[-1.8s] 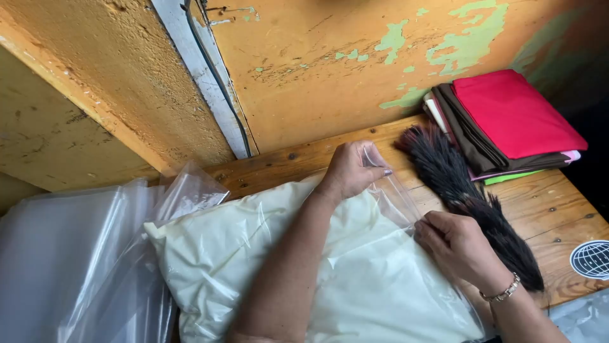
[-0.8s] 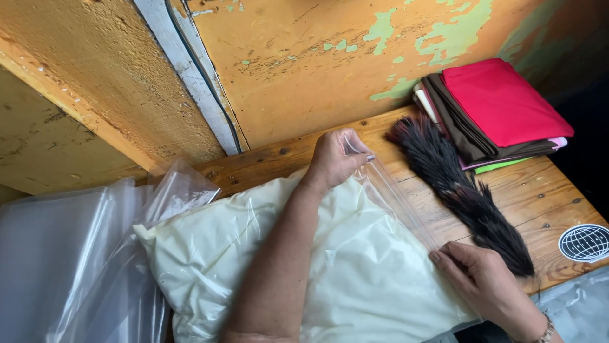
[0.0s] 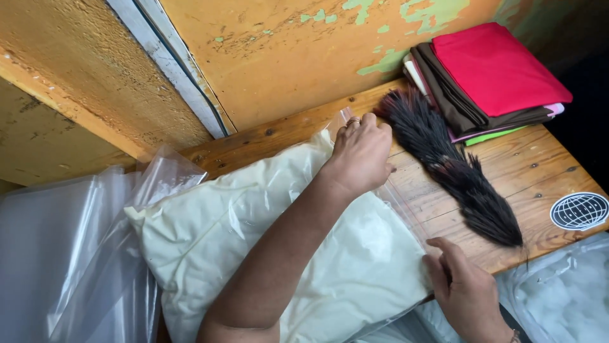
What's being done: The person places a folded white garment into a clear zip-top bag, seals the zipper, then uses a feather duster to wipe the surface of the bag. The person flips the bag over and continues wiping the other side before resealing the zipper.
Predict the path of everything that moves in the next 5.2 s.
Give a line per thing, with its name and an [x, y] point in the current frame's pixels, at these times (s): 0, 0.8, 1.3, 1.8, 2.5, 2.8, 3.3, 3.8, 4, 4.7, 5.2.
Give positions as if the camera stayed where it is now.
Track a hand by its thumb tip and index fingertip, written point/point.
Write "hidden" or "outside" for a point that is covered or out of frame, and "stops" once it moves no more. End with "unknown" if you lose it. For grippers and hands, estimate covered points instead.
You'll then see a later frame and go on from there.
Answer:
clear zip-top bag containing folded white garment: [281, 243] [261, 243] [240, 256] [236, 239] [227, 229] [224, 230] [226, 230] [223, 234] [222, 234] [225, 232] [222, 239]
left hand: [393, 168]/[382, 141] [342, 289]/[354, 225] [364, 288]/[352, 280] [355, 260]/[347, 224] [350, 235]/[338, 225] [347, 234]/[337, 240] [355, 245]/[341, 210] [350, 243]/[333, 240] [332, 242]/[330, 244] [346, 253]/[338, 247] [338, 251]/[338, 237]
right hand: [430, 261]/[433, 243] [383, 292]/[384, 262] [393, 264]/[380, 243] [366, 236]/[369, 233] [361, 252]/[373, 252] [357, 253]/[358, 250] [359, 252]/[356, 234] [352, 258]/[363, 266] [350, 254]/[368, 267] [362, 255]/[375, 243] [357, 265]/[347, 254]

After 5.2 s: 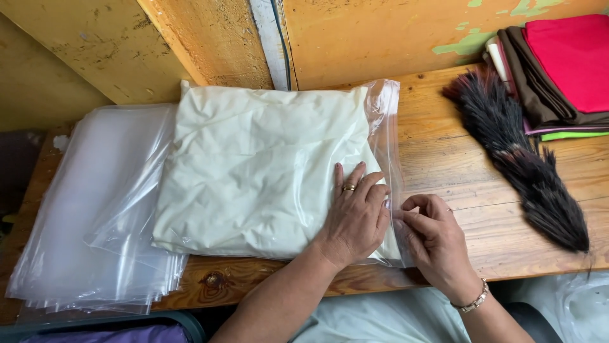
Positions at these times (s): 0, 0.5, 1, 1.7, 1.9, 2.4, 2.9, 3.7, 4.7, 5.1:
left hand: [384, 205]/[386, 192] [384, 204]/[386, 195] [385, 208]/[390, 189] [375, 205]/[381, 196] [379, 204]/[381, 196] [388, 213]/[386, 194] [388, 220]/[388, 191] [389, 219]/[390, 196] [382, 224]/[387, 203] [381, 228]/[389, 207]
right hand: [399, 224]/[391, 213] [396, 225]/[386, 228] [397, 215]/[374, 198] [398, 266]/[392, 254] [400, 261]/[397, 260] [405, 280]/[407, 255] [405, 267]/[397, 254] [403, 271]/[395, 257] [400, 272]/[393, 256] [398, 271]/[392, 257]

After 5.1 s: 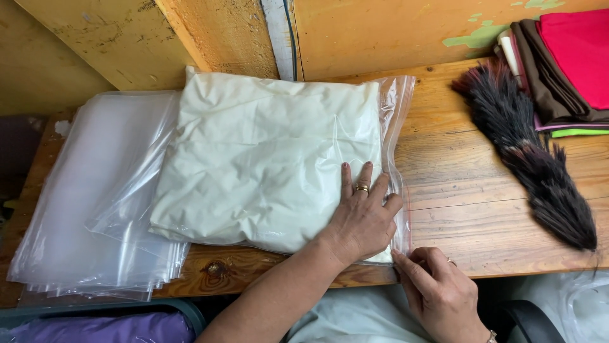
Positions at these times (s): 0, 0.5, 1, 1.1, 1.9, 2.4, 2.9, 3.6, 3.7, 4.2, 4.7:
left hand: [386, 221]/[394, 201] [411, 225]/[393, 204] [385, 242]/[383, 214] [387, 238]/[384, 213] [403, 199]/[392, 175] [398, 194]/[388, 177] [393, 173]/[399, 162] [389, 169]/[388, 165] [390, 172]/[383, 166] [382, 171]/[374, 166] [383, 175]/[369, 168]
right hand: [402, 265]/[396, 250] [425, 239]/[419, 225] [411, 191]/[387, 175] [404, 189]/[389, 179] [425, 320]/[388, 307] [352, 278]/[337, 255] [405, 176]/[411, 168] [398, 188]/[401, 192] [398, 191]/[402, 196] [391, 197]/[397, 216] [390, 205]/[407, 217]

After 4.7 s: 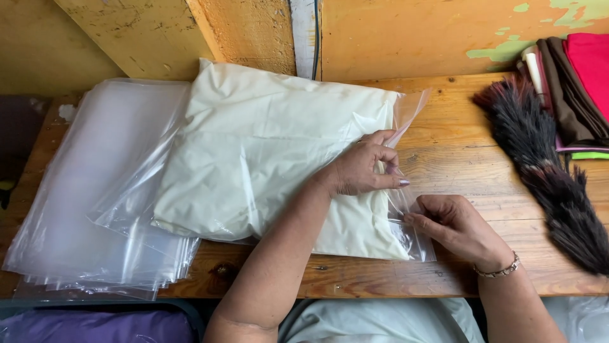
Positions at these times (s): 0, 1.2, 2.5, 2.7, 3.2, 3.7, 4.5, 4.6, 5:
left hand: [404, 186]/[389, 177] [406, 179]/[389, 174] [402, 178]/[389, 171] [410, 187]/[395, 176] [414, 191]/[400, 182] [415, 192]/[402, 183] [417, 194]/[405, 185] [417, 195]/[408, 186] [427, 199]/[415, 180]
right hand: [409, 217]/[425, 231] [410, 217]/[417, 232] [409, 213]/[413, 236] [412, 234]/[430, 259] [418, 260]/[424, 287] [424, 253]/[442, 278] [418, 262]/[440, 284] [418, 264]/[443, 288] [420, 270]/[441, 291]

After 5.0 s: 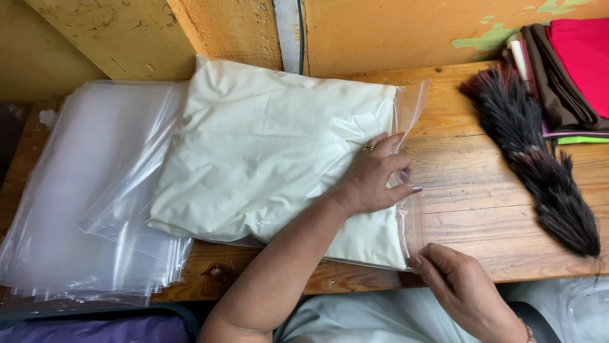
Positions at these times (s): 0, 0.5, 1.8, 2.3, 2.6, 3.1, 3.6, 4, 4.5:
clear zip-top bag containing folded white garment: [285, 160] [334, 182] [338, 186] stops
black feather duster: [530, 155] [530, 155] [530, 155] [530, 155] [530, 155] [530, 154] [377, 213] [462, 154] [420, 143]
left hand: [417, 190]/[405, 172] [375, 193]/[354, 159] [388, 222]/[369, 173] [381, 195]/[361, 148] [380, 195]/[363, 147] [384, 194]/[365, 146] [335, 182]/[310, 109] [350, 160]/[329, 114] [344, 169]/[327, 121]
right hand: [413, 261]/[434, 281] [492, 224]/[520, 208] [453, 149]/[464, 165] [456, 178]/[451, 174] [481, 145]/[485, 145] [524, 158]/[535, 159] [386, 204]/[380, 183] [466, 138]/[463, 136] [415, 148]/[413, 143]

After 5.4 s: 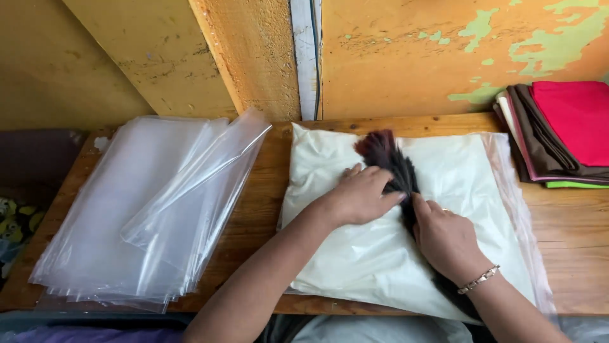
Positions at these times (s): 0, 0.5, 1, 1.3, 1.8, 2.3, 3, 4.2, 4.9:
clear zip-top bag containing folded white garment: [407, 219] [407, 220] [407, 216] [411, 217] [412, 221] [407, 211] [398, 203] stops
black feather duster: [417, 214] [368, 247] [347, 253] [405, 197] [467, 215] [395, 237] [364, 228] [359, 208] [374, 213]
left hand: [401, 197]/[391, 181] [396, 272]/[393, 259] [396, 267]/[389, 262] [391, 261]/[391, 231] [388, 256]/[375, 228] [349, 184]/[352, 150] [305, 154]/[316, 140] [331, 163]/[324, 140] [339, 163]/[333, 144]
right hand: [423, 223]/[420, 200] [368, 236]/[351, 220] [345, 235]/[340, 231] [410, 182]/[411, 184] [477, 209]/[480, 213] [409, 251]/[400, 219] [380, 242]/[372, 216] [377, 205]/[376, 198] [393, 212]/[390, 204]

